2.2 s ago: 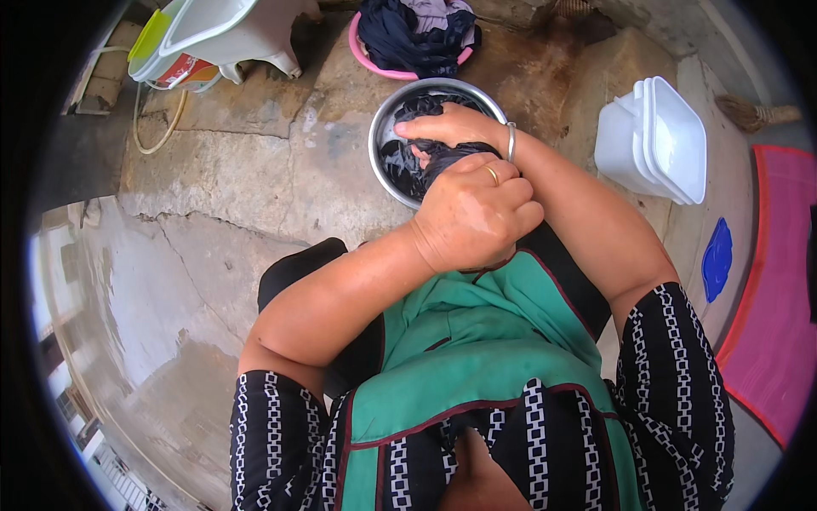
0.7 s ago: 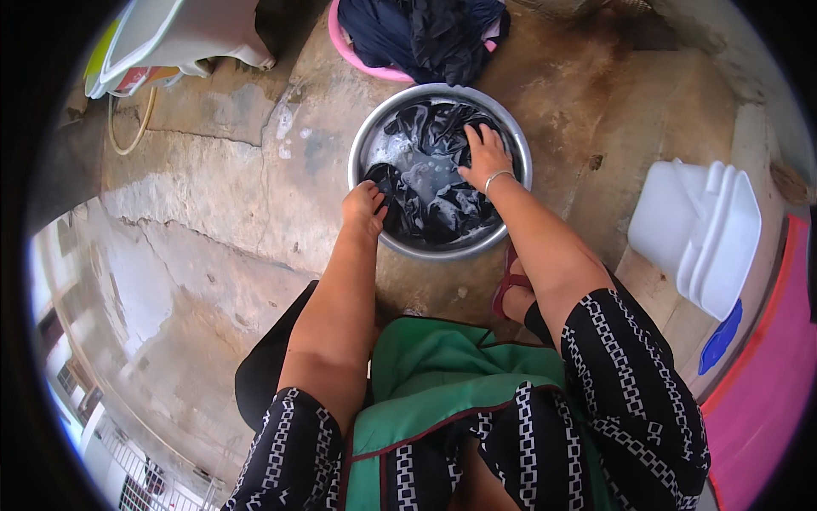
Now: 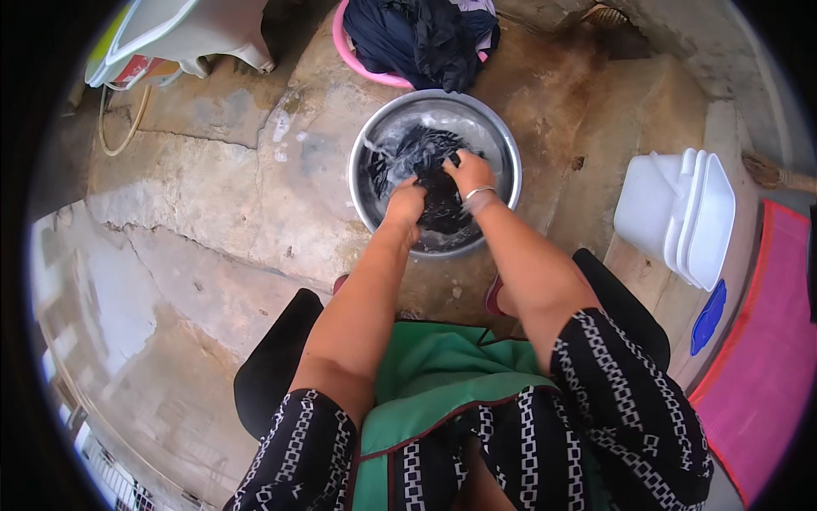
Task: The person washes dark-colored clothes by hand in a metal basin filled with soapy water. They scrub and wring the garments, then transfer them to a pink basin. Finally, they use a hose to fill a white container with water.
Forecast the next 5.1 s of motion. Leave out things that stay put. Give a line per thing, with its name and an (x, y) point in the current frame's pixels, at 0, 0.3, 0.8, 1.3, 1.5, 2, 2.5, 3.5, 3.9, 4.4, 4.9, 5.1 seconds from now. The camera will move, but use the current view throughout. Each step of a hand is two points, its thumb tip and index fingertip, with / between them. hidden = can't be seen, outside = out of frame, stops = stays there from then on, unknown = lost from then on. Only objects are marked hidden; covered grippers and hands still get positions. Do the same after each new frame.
wet black garment: (431, 181) (429, 190) (462, 193) (476, 213) (468, 257) (425, 257) (424, 188) (411, 198) (449, 197) (449, 215) (464, 217) (483, 224)
left hand: (421, 185)/(426, 176) (420, 189)/(420, 176) (356, 228)/(341, 188) (362, 186)/(341, 164) (481, 216)/(454, 166) (418, 209)/(457, 189) (418, 178)/(431, 168) (481, 192)/(474, 182) (508, 245)/(505, 225) (461, 216)/(479, 200) (450, 212)/(439, 186) (450, 210)/(435, 178)
right hand: (442, 163)/(453, 163) (439, 185)/(425, 158) (589, 111)/(583, 79) (592, 177)/(584, 114) (457, 199)/(477, 124) (434, 322)/(431, 299) (430, 204)/(437, 181) (478, 167)/(487, 151) (490, 166)/(481, 155) (460, 202)/(474, 156) (500, 207)/(485, 191) (536, 271)/(503, 227)

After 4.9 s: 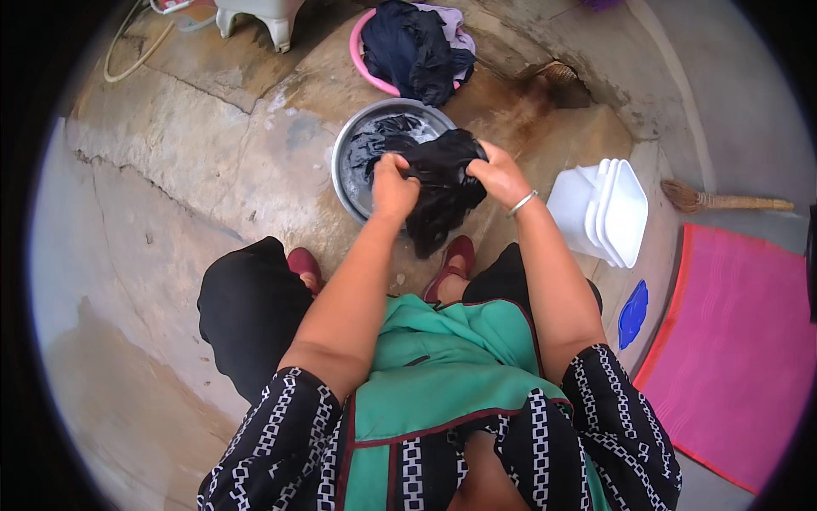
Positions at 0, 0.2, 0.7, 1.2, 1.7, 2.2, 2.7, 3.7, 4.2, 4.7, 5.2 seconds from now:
wet black garment: (437, 179) (457, 175) (403, 170) (383, 199) (406, 149) (400, 153) (398, 155) (377, 202) (402, 177) (418, 164) (419, 161)
left hand: (421, 180)/(418, 158) (422, 178)/(416, 150) (381, 153)/(370, 134) (378, 173)/(373, 163) (387, 159)/(394, 155) (379, 142)/(394, 146) (385, 149)/(399, 152) (391, 158)/(388, 145) (387, 159)/(394, 157) (390, 144)/(403, 146) (386, 142)/(404, 145)
right hand: (470, 166)/(460, 156) (505, 183)/(485, 155) (427, 165)/(437, 146) (413, 174)/(414, 167) (397, 155)/(404, 159) (390, 149)/(395, 153) (398, 143)/(403, 150) (402, 181)/(404, 182) (404, 151)/(411, 146) (396, 144)/(406, 142) (394, 143)/(403, 143)

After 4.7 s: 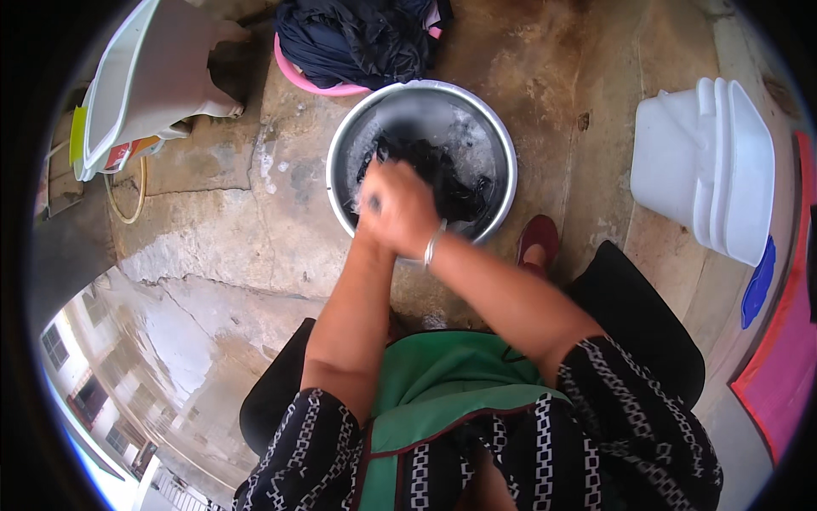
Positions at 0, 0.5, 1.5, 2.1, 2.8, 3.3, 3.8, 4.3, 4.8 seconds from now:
wet black garment: (428, 176) (425, 174) (426, 177) (423, 198) (408, 200) (425, 198) (403, 321) (395, 286) (377, 240)
left hand: (383, 165)/(402, 158) (374, 169)/(397, 162) (404, 152)/(401, 150) (385, 185)/(383, 165) (373, 187)/(391, 168) (359, 164)/(371, 140) (383, 273)/(401, 223) (389, 208)/(456, 198) (395, 201)/(424, 172)
right hand: (381, 173)/(392, 163) (379, 173)/(389, 167) (440, 151)/(447, 152) (455, 196)/(460, 182) (343, 267)/(353, 251) (475, 148)/(457, 114) (402, 292)/(337, 188) (390, 356)/(382, 316) (407, 228)/(433, 188)

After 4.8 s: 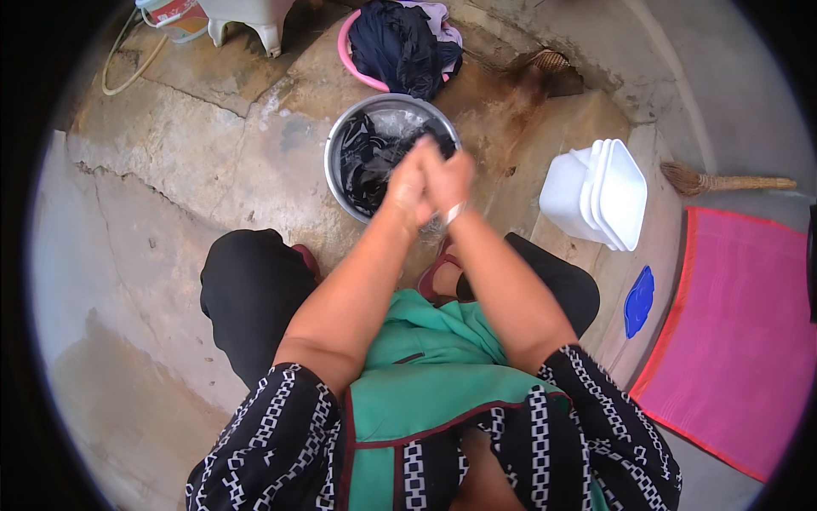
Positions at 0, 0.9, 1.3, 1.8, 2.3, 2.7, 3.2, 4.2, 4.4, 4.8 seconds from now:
wet black garment: (389, 162) (394, 162) (407, 169) (391, 159) (400, 176) (398, 173) (399, 165) (382, 190) (380, 188) (385, 155)
left hand: (423, 137)/(438, 135) (433, 139)/(444, 138) (449, 137)/(460, 136) (438, 133)/(450, 124) (490, 132)/(492, 141) (493, 133)/(491, 142) (456, 108)/(461, 126) (377, 172)/(378, 147) (377, 156)/(372, 148) (360, 147)/(368, 143)
right hand: (426, 153)/(441, 143) (442, 140)/(442, 150) (455, 133)/(455, 137) (450, 148)/(447, 146) (503, 143)/(473, 148) (494, 138)/(465, 144) (489, 138)/(469, 142) (393, 163)/(400, 148) (398, 153)/(404, 149) (356, 166)/(365, 153)

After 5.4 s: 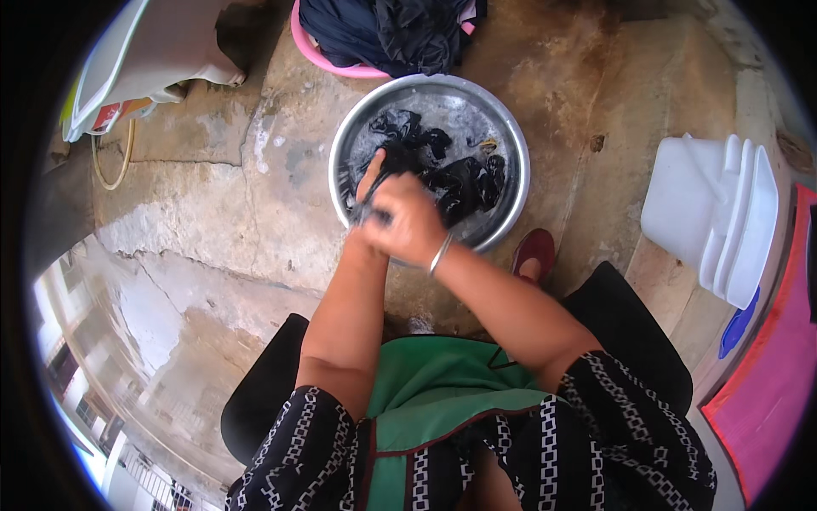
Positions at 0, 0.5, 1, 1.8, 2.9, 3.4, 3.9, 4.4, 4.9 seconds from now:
wet black garment: (428, 176) (425, 194) (428, 176) (416, 195) (435, 195) (439, 321) (505, 392) (450, 290) (391, 311)
left hand: (380, 168)/(402, 163) (418, 209)/(418, 171) (387, 175)/(362, 145) (378, 154)/(397, 149) (408, 178)/(406, 165) (400, 202)/(367, 106) (373, 145)/(352, 100) (426, 237)/(439, 202) (311, 242)/(419, 223)
right hand: (380, 207)/(384, 194) (428, 187)/(423, 183) (465, 133)/(468, 114) (361, 245)/(370, 233) (448, 157)/(457, 154) (470, 203)/(447, 125) unknown

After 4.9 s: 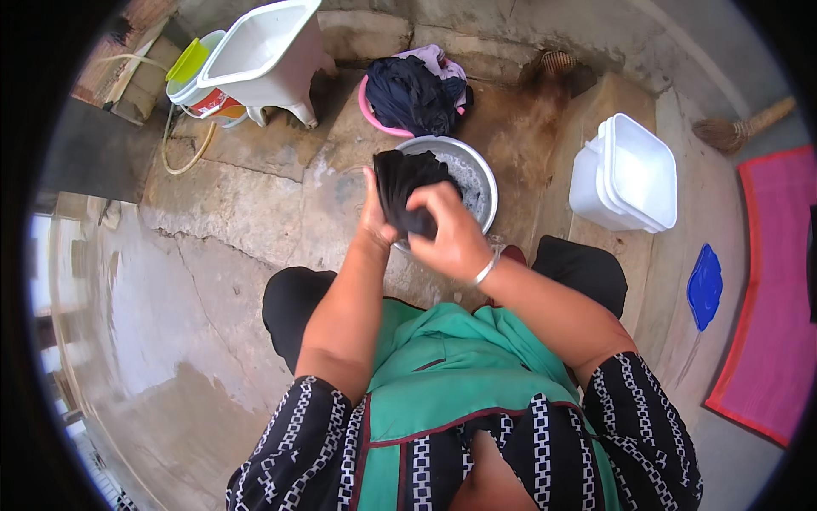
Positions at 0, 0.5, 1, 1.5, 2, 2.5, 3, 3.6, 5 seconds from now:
wet black garment: (411, 189) (438, 178) (450, 193) (460, 186) (447, 202) (413, 180) (416, 159) (429, 135) (423, 206)
left hand: (378, 166)/(426, 175) (411, 153)/(444, 153) (460, 167)/(467, 172) (431, 130)/(452, 129) (441, 162)/(441, 163) (429, 176)/(429, 145) (361, 129)/(391, 143) (375, 120)/(385, 102) (483, 253)/(488, 247)
right hand: (421, 231)/(418, 205) (480, 101)/(445, 112) (448, 139)/(458, 108) (490, 93)/(456, 103) (429, 143)/(447, 119) (432, 154)/(432, 146) (424, 188)/(406, 152) (475, 104)/(468, 101) (390, 187)/(396, 190)

